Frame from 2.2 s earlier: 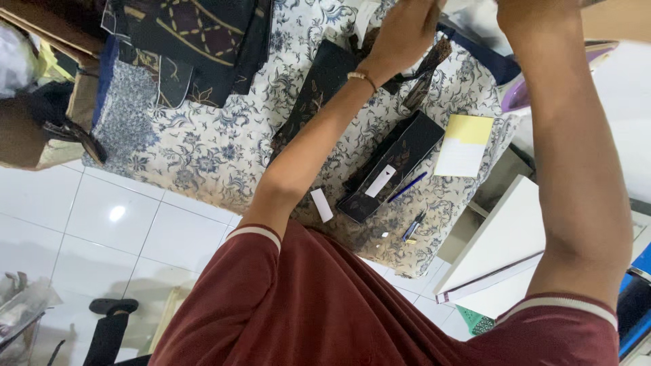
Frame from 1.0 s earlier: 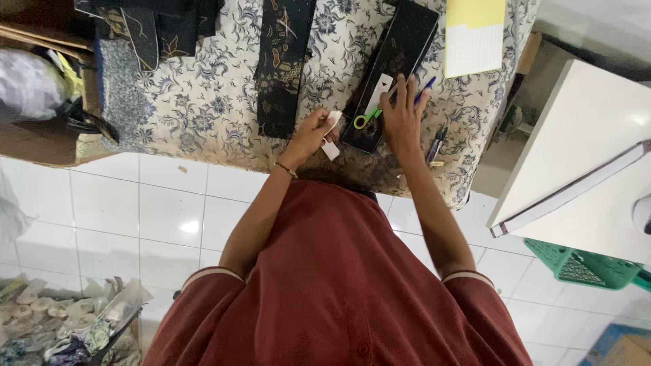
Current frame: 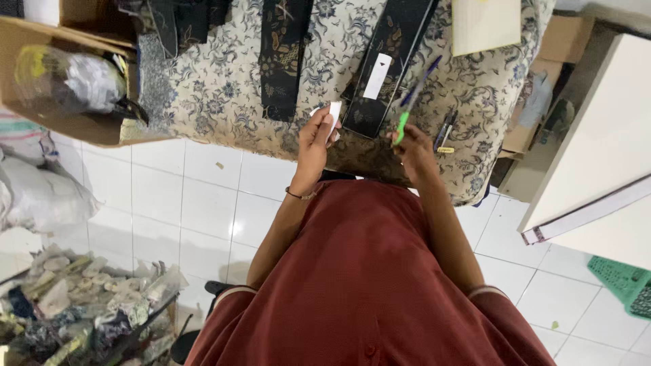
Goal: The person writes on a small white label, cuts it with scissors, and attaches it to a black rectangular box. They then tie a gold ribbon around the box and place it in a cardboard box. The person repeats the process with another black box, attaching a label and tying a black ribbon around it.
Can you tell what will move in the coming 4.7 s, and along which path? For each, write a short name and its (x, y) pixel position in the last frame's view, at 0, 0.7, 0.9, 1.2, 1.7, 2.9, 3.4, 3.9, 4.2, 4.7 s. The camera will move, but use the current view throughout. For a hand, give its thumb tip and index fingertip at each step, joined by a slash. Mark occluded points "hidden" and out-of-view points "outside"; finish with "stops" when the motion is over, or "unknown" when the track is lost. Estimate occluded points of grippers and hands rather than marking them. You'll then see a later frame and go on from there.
green-handled scissors: (406, 114) (395, 148) (401, 146) (403, 144) (403, 133) (407, 135) (405, 141) (402, 145) (400, 142) (394, 148)
long white label strip: (334, 115) (400, 107) (404, 114) (410, 112) (409, 110) (394, 115) (396, 117) (396, 123) (393, 121) (383, 125)
left hand: (329, 118)/(338, 110) (396, 111)/(396, 113) (402, 118)/(399, 121) (407, 117)/(405, 118) (413, 110)/(406, 114) (393, 114)/(383, 120) (394, 115)/(385, 111) (390, 123)/(389, 120) (388, 125)/(387, 120) (377, 129)/(373, 126)
right hand: (395, 137)/(395, 129) (375, 166)/(389, 126) (381, 165)/(386, 125) (387, 167)/(383, 122) (381, 164)/(382, 143) (389, 173)/(385, 143) (390, 174)/(390, 147) (391, 181)/(385, 153) (392, 179)/(387, 156) (390, 183)/(388, 162)

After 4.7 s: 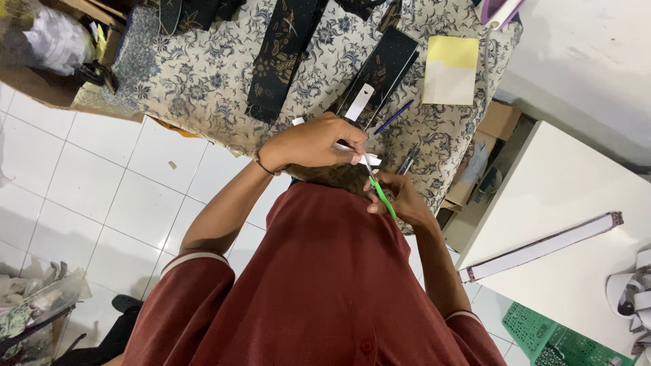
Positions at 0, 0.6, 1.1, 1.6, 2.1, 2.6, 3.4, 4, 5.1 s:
green-handled scissors: (373, 181) (365, 192) (366, 195) (362, 199) (365, 203) (364, 206) (364, 207) (365, 204) (364, 202)
long white label strip: (364, 158) (338, 169) (331, 175) (328, 182) (329, 185) (335, 187) (336, 185) (339, 183) (345, 182)
left hand: (359, 160)/(356, 157) (336, 176)/(339, 171) (333, 182)/(337, 178) (327, 190)/(332, 185) (328, 194)/(335, 187) (334, 197)/(344, 190) (334, 195)/(342, 189) (337, 192)/(344, 186) (343, 190)/(351, 184)
right hand: (365, 212)/(367, 193) (363, 220)/(363, 194) (367, 224)/(368, 205) (366, 224)/(363, 209) (367, 226)/(372, 217) (368, 232)/(366, 216) (366, 231)/(365, 216) (365, 229)/(362, 216) (365, 228)/(372, 219)

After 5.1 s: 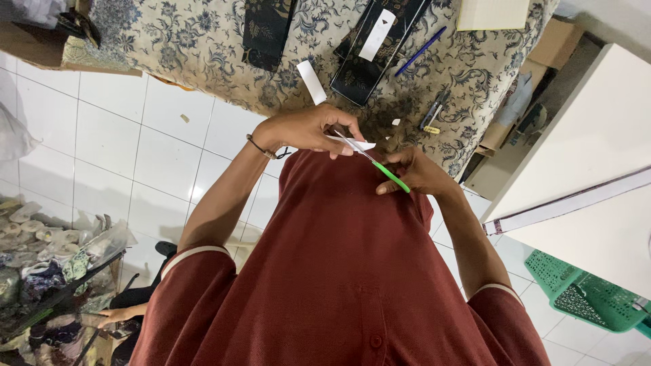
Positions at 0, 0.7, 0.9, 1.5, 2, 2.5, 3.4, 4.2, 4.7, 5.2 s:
green-handled scissors: (376, 164) (392, 153) (418, 123) (407, 126) (415, 138) (430, 122) (424, 111) (387, 135) (397, 124) (403, 122)
long white label strip: (354, 144) (344, 121) (343, 115) (366, 129) (385, 136) (377, 135) (372, 143) (373, 133) (362, 137) (357, 145)
left hand: (352, 154)/(361, 147) (341, 127)/(354, 108) (343, 117)/(352, 111) (364, 136)/(373, 136) (370, 142)/(379, 140) (378, 138)/(381, 138) (372, 145)/(378, 143) (362, 140)/(368, 133) (361, 136)/(368, 137) (352, 142)/(360, 145)
right hand: (378, 192)/(386, 182) (388, 185)/(387, 160) (391, 155)/(397, 136) (375, 138)/(386, 119) (382, 134)/(404, 118) (387, 140)/(397, 113) (390, 148)/(386, 113) (367, 133)/(385, 103) (371, 136)/(392, 100) (369, 139)/(381, 112)

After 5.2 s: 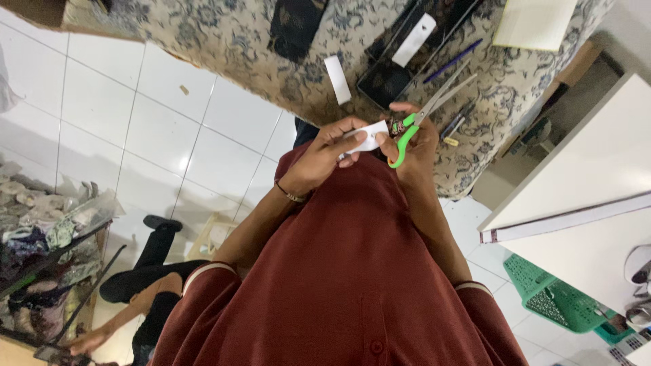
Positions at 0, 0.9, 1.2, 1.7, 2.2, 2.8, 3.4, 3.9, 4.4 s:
green-handled scissors: (415, 122) (394, 117) (412, 102) (362, 91) (341, 81) outside hidden hidden hidden
long white label strip: (365, 137) (346, 89) (329, 71) (343, 76) (334, 63) (319, 62) (336, 79) (356, 85) (364, 89)
left hand: (362, 134)/(369, 138) (345, 92)/(349, 95) (326, 71)/(327, 67) (349, 81)/(346, 73) (346, 72)/(345, 63) (322, 54)/(331, 50) (337, 71)/(344, 65) (361, 78)/(366, 64) (370, 87)/(378, 67)
right hand: (378, 134)/(394, 107) (358, 124)/(384, 106) (387, 107)/(414, 116) (356, 105)/(369, 107) (339, 105)/(353, 90) outside outside (391, 28)/outside (376, 78)/(383, 61)

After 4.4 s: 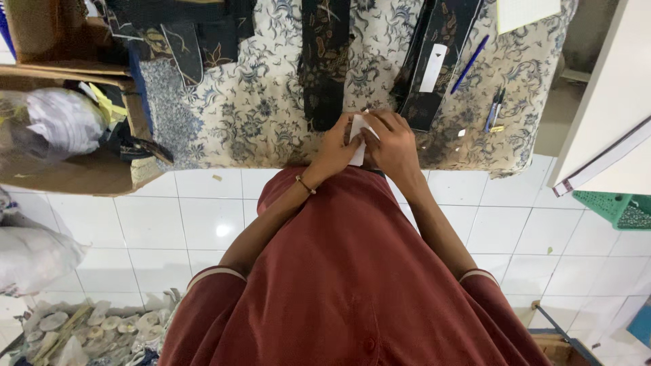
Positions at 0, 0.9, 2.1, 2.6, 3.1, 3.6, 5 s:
long white label strip: (357, 140) (411, 115) hidden hidden hidden hidden (343, 14)
plain white label strip: (368, 128) (364, 119) (344, 114) (352, 109) (353, 105) (342, 113) (271, 103)
left hand: (362, 133)/(362, 114) (367, 124)/(368, 117) (364, 117)/(328, 111) (362, 125)/(339, 105) (359, 119)/(345, 111) (350, 116)/(341, 116) (263, 120)/(258, 109)
right hand: (365, 131)/(366, 115) (411, 100)/(409, 98) (348, 42)/(350, 25) (455, 133)/(460, 121) (451, 128)/(454, 113) (441, 135)/(452, 116) (358, 177)/(357, 172)

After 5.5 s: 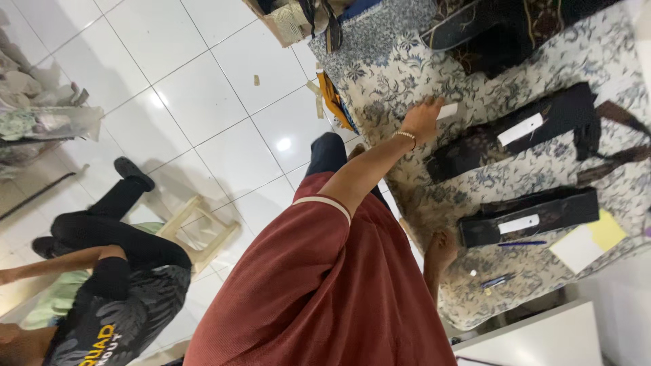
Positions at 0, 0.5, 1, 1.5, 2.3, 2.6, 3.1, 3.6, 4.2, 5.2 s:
plain white label strip: (444, 111) (483, 144) stops
gold patterned fabric piece: hidden (339, 4) (339, 4) outside outside outside outside outside outside outside
left hand: (433, 124)/(442, 97) (344, 72)/(339, 72) (369, 13)/(360, 21) outside outside outside/(363, 5) (372, 6)/(386, 8) (374, 2)/(378, 8) outside/(381, 2) (361, 6)/(365, 10)
right hand: (442, 228)/(443, 224) (441, 169)/(444, 165) (420, 155)/(424, 150) (387, 157)/(393, 153) outside (373, 9)/(378, 25) (385, 4)/(387, 26) outside/(385, 19) outside/(391, 17) outside/(409, 18)

